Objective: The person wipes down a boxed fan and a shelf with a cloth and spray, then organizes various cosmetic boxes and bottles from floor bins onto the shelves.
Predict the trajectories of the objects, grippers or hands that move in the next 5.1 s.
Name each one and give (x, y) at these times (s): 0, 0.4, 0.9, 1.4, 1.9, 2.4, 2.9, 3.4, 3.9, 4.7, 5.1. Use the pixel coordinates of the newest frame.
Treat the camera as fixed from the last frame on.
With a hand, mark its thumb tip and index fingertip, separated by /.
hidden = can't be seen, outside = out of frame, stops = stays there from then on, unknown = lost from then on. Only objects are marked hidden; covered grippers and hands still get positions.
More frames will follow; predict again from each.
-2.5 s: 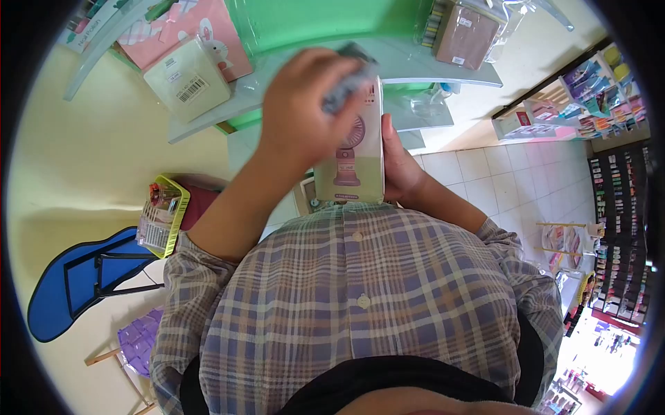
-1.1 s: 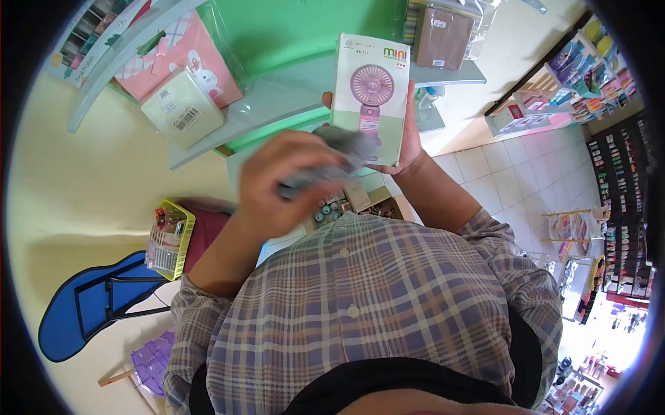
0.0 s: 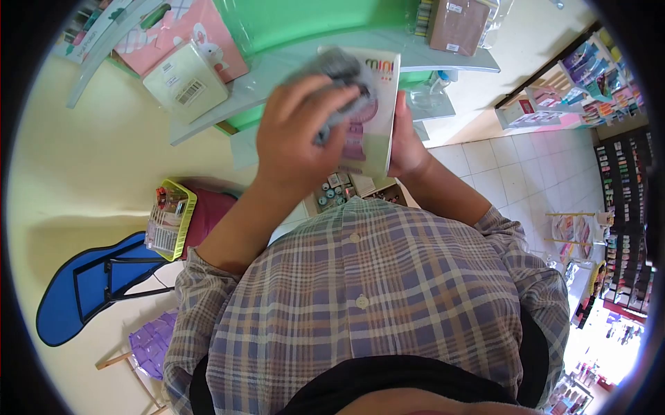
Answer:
mini fan box: (364, 114) (363, 136) (344, 183) (354, 159) (370, 143) (356, 183) (363, 175) (363, 175) (352, 155) (393, 136) (379, 36)
gray cleaning cloth: (341, 85) (325, 97) (317, 134) (307, 116) (329, 159) (330, 137) (329, 127) (341, 153) (363, 186) (303, 196) (348, 129)
left hand: (342, 120)/(356, 95) (338, 107)/(333, 86) (332, 142)/(327, 125) (311, 130)/(310, 108) (326, 194)/(329, 168) (334, 159)/(328, 136) (336, 146)/(331, 127) (349, 190)/(363, 168) (362, 221)/(375, 207) (312, 184)/(306, 172) (397, 139)/(337, 61)
right hand: (403, 89)/(339, 90) (378, 145)/(352, 109) (365, 208)/(334, 159) (379, 150)/(342, 149) (417, 121)/(340, 127) (371, 135)/(330, 153) (367, 142)/(330, 161) (378, 127)/(334, 150) (383, 141)/(339, 150) (426, 109)/(361, 105) (382, 38)/outside

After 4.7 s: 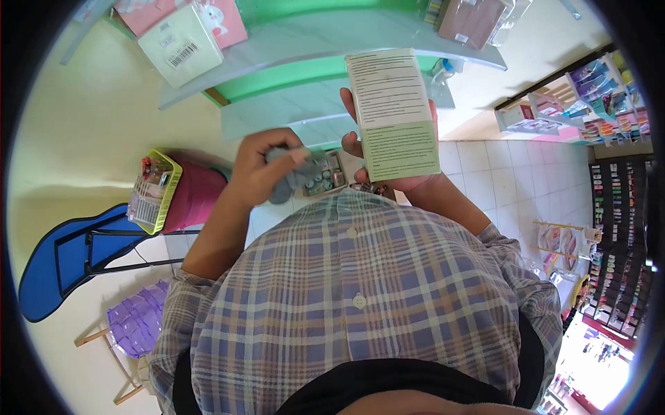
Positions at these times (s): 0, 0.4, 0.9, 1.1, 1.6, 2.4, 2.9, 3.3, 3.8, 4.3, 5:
mini fan box: (393, 115) (388, 11) outside outside outside outside outside outside outside (226, 20) (226, 20)
gray cleaning cloth: (291, 171) (346, 100) (314, 61) (313, 66) (316, 72) (284, 23) (290, 46) (317, 43) (314, 51) (267, 158) (380, 150)
left hand: (302, 158)/(297, 146) (398, 114)/(342, 30) (313, 33)/(296, 20) (314, 31)/(299, 27) (322, 30)/(308, 37) outside outside (325, 36)/(301, 36) (321, 38)/(300, 44) (241, 131)/(261, 131) (378, 137)/(383, 133)
right hand: (431, 93)/(362, 82) (392, 10)/outside (339, 9)/outside (347, 19)/outside (354, 26)/(365, 2) (352, 34)/(366, 10) (350, 33)/(362, 12) (356, 33)/(366, 23) (353, 34)/(365, 27) (381, 89)/(386, 77) (390, 126)/(378, 121)

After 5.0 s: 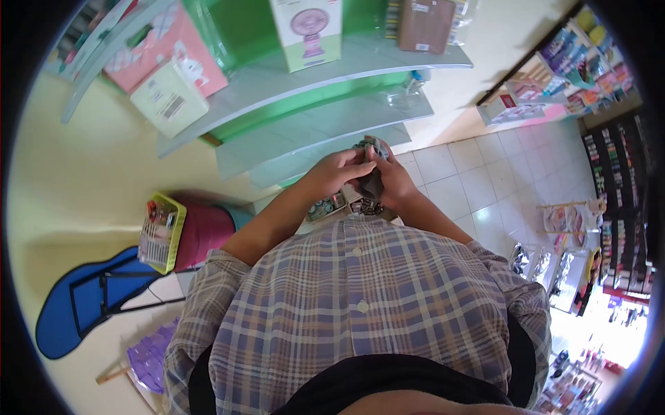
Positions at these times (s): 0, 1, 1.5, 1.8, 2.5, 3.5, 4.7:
gray cleaning cloth: (371, 168) (427, 182) (401, 181) (376, 186) (356, 188) (356, 177) (385, 183)
clear spray bottle with blue nozzle: (403, 93) (345, 172) (319, 170) (293, 183) (280, 190) (233, 210) (266, 189)
left hand: (367, 157)/(371, 151) (353, 140)/(355, 135) (333, 132)/(335, 129) (304, 145)/(308, 137) (289, 151)/(292, 147) (229, 171)/(231, 169) (264, 184)/(255, 179)
right hand: (377, 144)/(364, 140) (437, 167)/(431, 161) (407, 162)/(400, 159) (379, 166)/(371, 165) (358, 172)/(350, 169) (361, 161)/(356, 158) (393, 169)/(390, 165)

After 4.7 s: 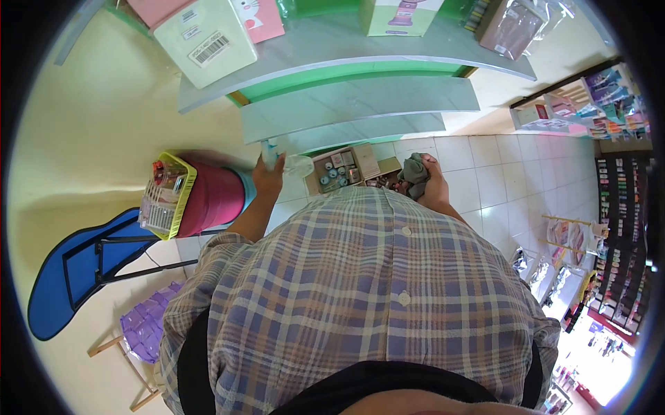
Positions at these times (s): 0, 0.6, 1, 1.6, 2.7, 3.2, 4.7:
gray cleaning cloth: (415, 174) (407, 172) (393, 161) (345, 140) (249, 118) (230, 128) (286, 110)
clear spray bottle with blue nozzle: (288, 162) (279, 143) (284, 143) (276, 151) stops
left hand: (285, 156)/(276, 150) (287, 133)/(274, 128) (297, 146)/(271, 135) (334, 140)/(347, 143) (251, 118)/(220, 118) (221, 120)/(199, 129) (304, 106)/(272, 96)
right hand: (425, 162)/(422, 157) (419, 159)/(411, 153) (410, 152)/(396, 135) (363, 132)/(351, 132) (473, 124)/(462, 124) (437, 99)/(431, 104) (451, 96)/(426, 92)

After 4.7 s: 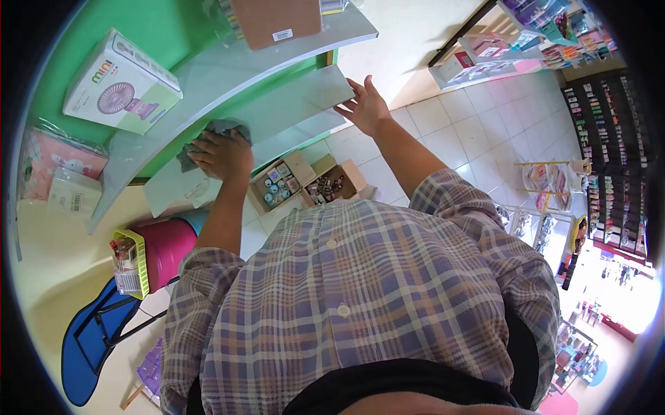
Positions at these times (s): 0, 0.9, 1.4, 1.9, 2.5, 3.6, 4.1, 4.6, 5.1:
gray cleaning cloth: (215, 140) (299, 80) (297, 84) (298, 87) (297, 69) (284, 77) (253, 90) (290, 88) (311, 52)
left hand: (230, 131)/(199, 132) (310, 84)/(293, 75) (321, 91)/(309, 77) (313, 89)/(315, 75) (285, 58)/(282, 54) (268, 119)/(258, 98) (252, 112)/(243, 95) (289, 84)/(278, 83) (305, 63)/(303, 46)
right hand: (369, 77)/(345, 80) (362, 78)/(329, 85) (348, 77)/(312, 86) (345, 74)/(312, 86) (354, 71)/(314, 82) (276, 97)/(280, 74) (264, 117)/(252, 101) (292, 111)/(285, 100) (314, 56)/(320, 47)

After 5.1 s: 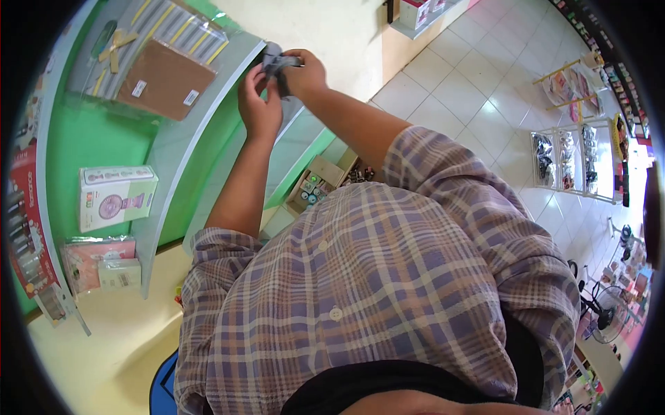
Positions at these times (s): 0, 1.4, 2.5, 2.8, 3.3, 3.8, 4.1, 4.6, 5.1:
gray cleaning cloth: (277, 66) (270, 100) (199, 233) (209, 204) (230, 164) (218, 198) (221, 177) (195, 241) (195, 234)
left hand: (276, 79)/(266, 66) (250, 116)/(241, 111) (205, 242)/(193, 235) (222, 201)/(203, 198) (203, 231)/(199, 228) (206, 258)/(199, 255) (205, 260)/(196, 257) (217, 260)/(200, 253) (203, 250)/(185, 247)
right hand: (283, 68)/(285, 57) (266, 136)/(260, 118) (305, 77)/(305, 82) (310, 66)/(308, 79) (239, 171)/(228, 149) (232, 202)/(215, 188) (233, 180)/(221, 165) (206, 250)/(191, 246) (211, 247)/(195, 241)

